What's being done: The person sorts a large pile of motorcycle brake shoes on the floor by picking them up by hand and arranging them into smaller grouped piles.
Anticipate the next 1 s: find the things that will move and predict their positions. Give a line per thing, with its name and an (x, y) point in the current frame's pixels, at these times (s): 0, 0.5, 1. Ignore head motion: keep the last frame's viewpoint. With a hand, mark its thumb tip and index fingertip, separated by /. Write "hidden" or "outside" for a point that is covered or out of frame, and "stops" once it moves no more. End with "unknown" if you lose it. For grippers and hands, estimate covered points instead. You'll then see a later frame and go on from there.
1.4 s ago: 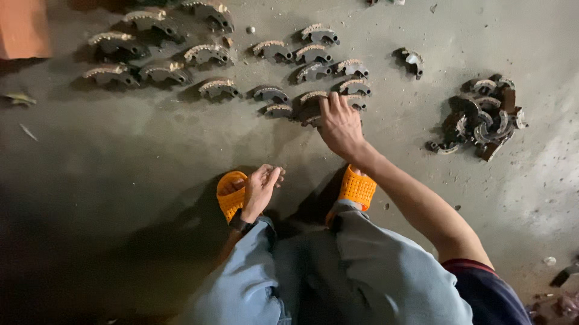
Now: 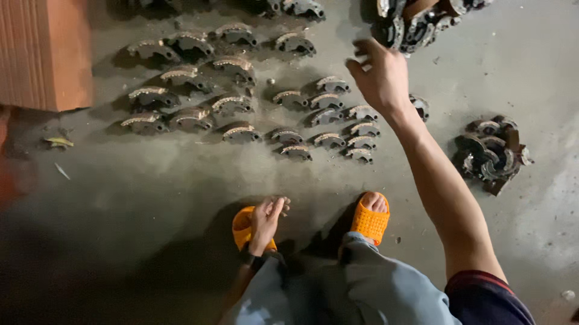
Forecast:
left hand: (281, 200)/(287, 200) (307, 191)/(308, 194) (305, 194)/(307, 198)
right hand: (347, 62)/(352, 45) (351, 188)/(349, 183) (355, 73)/(351, 65)

